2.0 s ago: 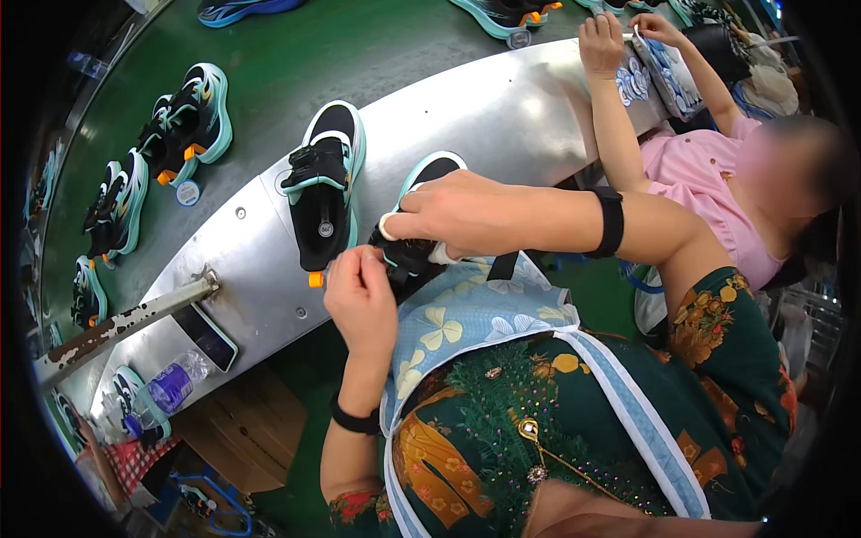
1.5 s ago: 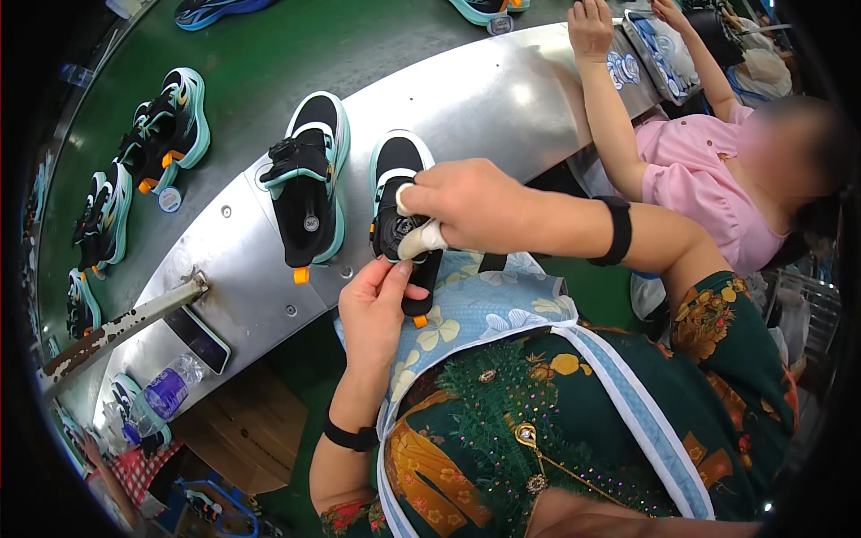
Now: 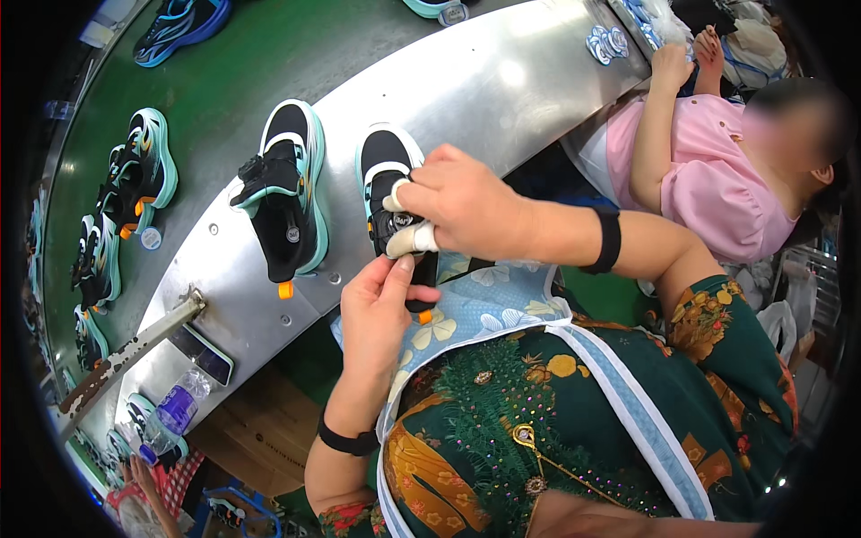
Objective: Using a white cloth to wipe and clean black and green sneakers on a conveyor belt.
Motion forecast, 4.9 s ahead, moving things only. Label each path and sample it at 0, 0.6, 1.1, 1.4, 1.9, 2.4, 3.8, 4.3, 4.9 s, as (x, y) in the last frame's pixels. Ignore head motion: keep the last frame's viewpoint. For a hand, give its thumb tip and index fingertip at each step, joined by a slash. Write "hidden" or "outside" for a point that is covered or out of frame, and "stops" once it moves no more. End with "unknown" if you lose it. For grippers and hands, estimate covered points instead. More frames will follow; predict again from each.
black and mint sneaker: (396, 215) (393, 210) (396, 206) (396, 203) (394, 198) (389, 193) (462, 99) stops
black and mint sneaker: (285, 194) (285, 194) (285, 194) (285, 194) (285, 194) (285, 194) (360, 225) (360, 221) (361, 216)
left hand: (402, 255)/(415, 259) (384, 239)/(415, 245) (381, 231)/(416, 240) (385, 232)/(418, 240) (387, 224)/(422, 220) (255, 215)/(243, 196) (348, 244)/(366, 244) (353, 240)/(371, 241) (362, 234)/(379, 240)
right hand: (404, 235)/(394, 206) (415, 235)/(381, 216) (405, 241)/(377, 217) (411, 231)/(392, 213) (405, 210)/(375, 183) (402, 202)/(369, 190) (360, 229)/(340, 207) (354, 227)/(340, 200) (365, 221)/(357, 197)

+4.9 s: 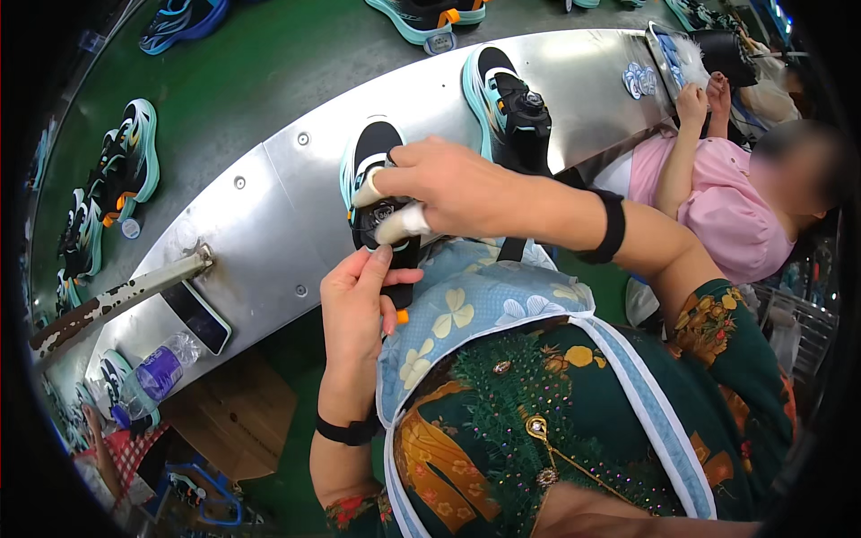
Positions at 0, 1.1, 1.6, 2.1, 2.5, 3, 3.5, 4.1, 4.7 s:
black and mint sneaker: (510, 113) (510, 113) (510, 113) (510, 113) (540, 110) (446, 179) (264, 23) (249, 37) (249, 37)
black and mint sneaker: (381, 210) (411, 198) (418, 193) (427, 193) (443, 187) (383, 192) (191, 52) (196, 87) (196, 87)
black and mint sneaker: (461, 9) (461, 9) (461, 9) (461, 9) (461, 9) (461, 9) (461, 9) (496, 150) (498, 177)
left hand: (385, 245)/(402, 253) (417, 234)/(435, 239) (418, 227)/(439, 230) (426, 224)/(446, 231) (458, 270)/(443, 227) (442, 255)/(454, 215) (266, 10)/outside (376, 211)/(387, 177) (431, 190)/(429, 191)
right hand: (393, 235)/(388, 206) (418, 224)/(408, 200) (425, 221)/(410, 200) (446, 226)/(414, 201) (577, 182)/(554, 141) (548, 223)/(527, 207) (479, 20)/outside (518, 249)/(506, 226) (515, 187)/(482, 172)

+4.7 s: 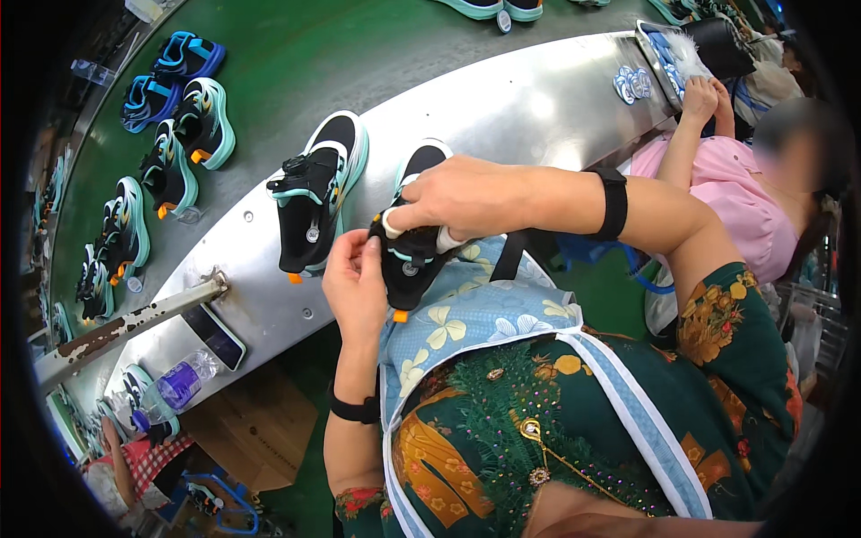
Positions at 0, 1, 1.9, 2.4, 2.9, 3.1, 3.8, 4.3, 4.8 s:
black and mint sneaker: (168, 172) (168, 172) (168, 172) (168, 172) (168, 172) (168, 172) (168, 172) (168, 172) (398, 202)
black and mint sneaker: (417, 226) (436, 215) (462, 204) (475, 199) (485, 190) (488, 187) (499, 179) (524, 165) (577, 94)
black and mint sneaker with round tag: (318, 195) (318, 195) (318, 195) (318, 195) (318, 195) (318, 195) (318, 195) (318, 195) (381, 215)
left hand: (364, 241)/(367, 240) (441, 251)/(455, 264) (465, 242)/(476, 254) (476, 233)/(487, 248) (466, 221)/(487, 236) (469, 222)/(490, 238) (479, 210)/(501, 232) (454, 216)/(467, 217) (389, 221)/(375, 206)
right hand: (441, 233)/(402, 222) (449, 237)/(439, 217) (467, 222)/(458, 200) (471, 224)/(454, 191) (480, 218)/(469, 199) (485, 218)/(473, 197) (507, 209)/(476, 186) (531, 231)/(511, 192) (591, 171)/(567, 142)

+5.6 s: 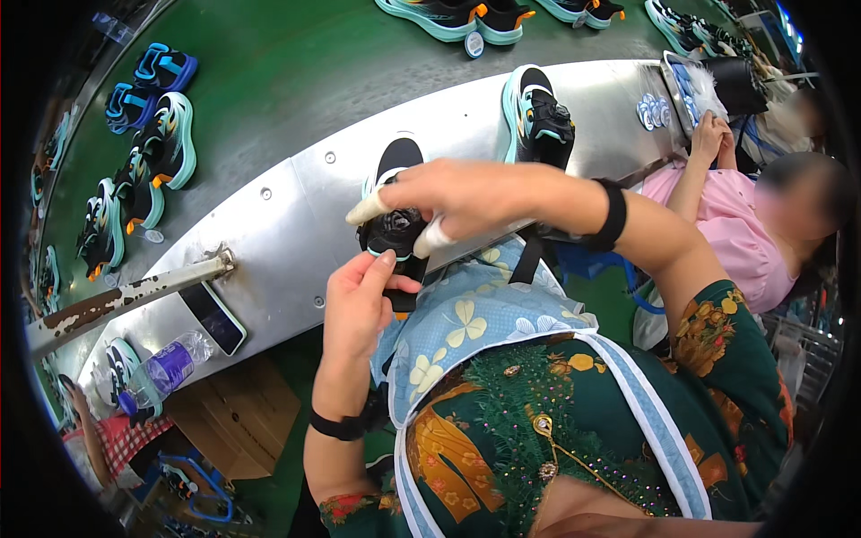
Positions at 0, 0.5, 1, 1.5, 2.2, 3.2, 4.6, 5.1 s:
black and mint sneaker: (394, 222) (396, 220) (397, 216) (401, 213) (404, 213) (412, 205) (121, 201) (121, 201)
black and mint sneaker: (540, 125) (540, 125) (540, 125) (540, 125) (540, 125) (540, 125) (277, 52) (263, 53)
black and mint sneaker with round tag: (394, 222) (397, 219) (401, 214) (407, 210) (411, 207) (425, 201) (257, 107) (233, 104)
left hand: (393, 251)/(406, 264) (406, 253)/(423, 261) (412, 248)/(427, 251) (419, 243)/(433, 249) (414, 237)/(438, 248) (432, 230)/(451, 244) (281, 49)/(264, 54) (493, 196)/(498, 155)
right hand: (424, 233)/(389, 223) (405, 238)/(399, 216) (418, 239)/(411, 217) (418, 224)/(421, 203) (424, 225)/(409, 196) (450, 216)/(452, 196) (503, 52)/(495, 36) (554, 28)/(549, 4)

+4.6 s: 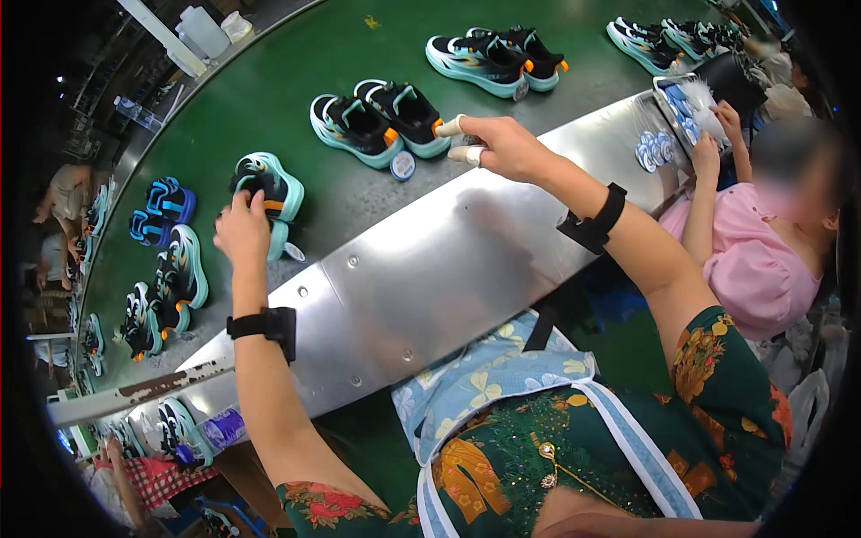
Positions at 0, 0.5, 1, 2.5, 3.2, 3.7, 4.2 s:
black and mint sneaker: (268, 183) (248, 190) stops
black and mint sneaker with round tag: (262, 234) (230, 243) stops
black and mint high-top sneaker: (527, 55) (505, 41) (534, 56) stops
left hand: (263, 191)/(252, 193) (479, 295)/(478, 256) (486, 291)/(481, 252) (486, 294)/(475, 258) (490, 286)/(479, 251) unknown
right hand: (453, 154)/(443, 137) (523, 93)/(514, 65) (515, 122)/(515, 93) (551, 191)/(549, 171) (553, 181)/(551, 163) stops

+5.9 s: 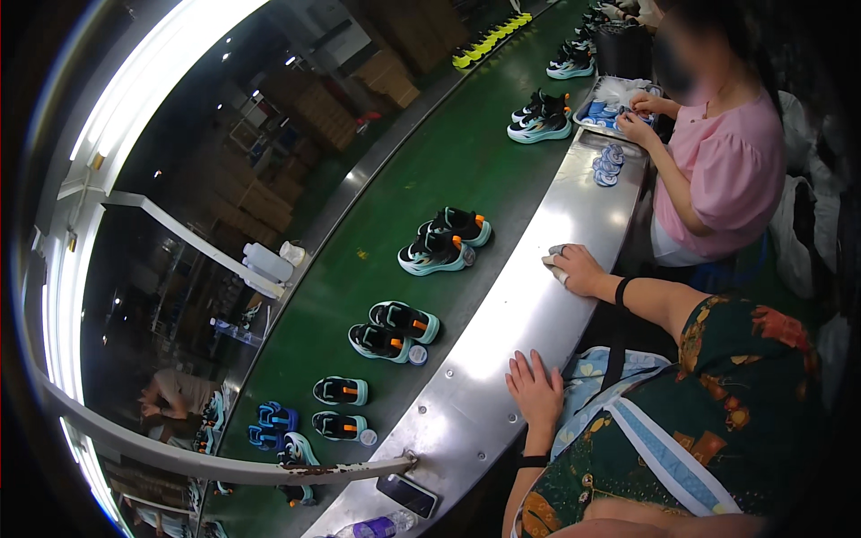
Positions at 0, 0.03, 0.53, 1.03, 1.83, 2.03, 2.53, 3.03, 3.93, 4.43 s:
right hand: (558, 270)/(550, 262) (557, 270)/(549, 261) (562, 266)/(555, 257) (556, 266)/(548, 255) (554, 262)/(546, 252) (556, 262)/(548, 251) (556, 261)/(547, 249) (561, 258)/(552, 248) (561, 256)/(553, 244) (554, 266)/(545, 252)

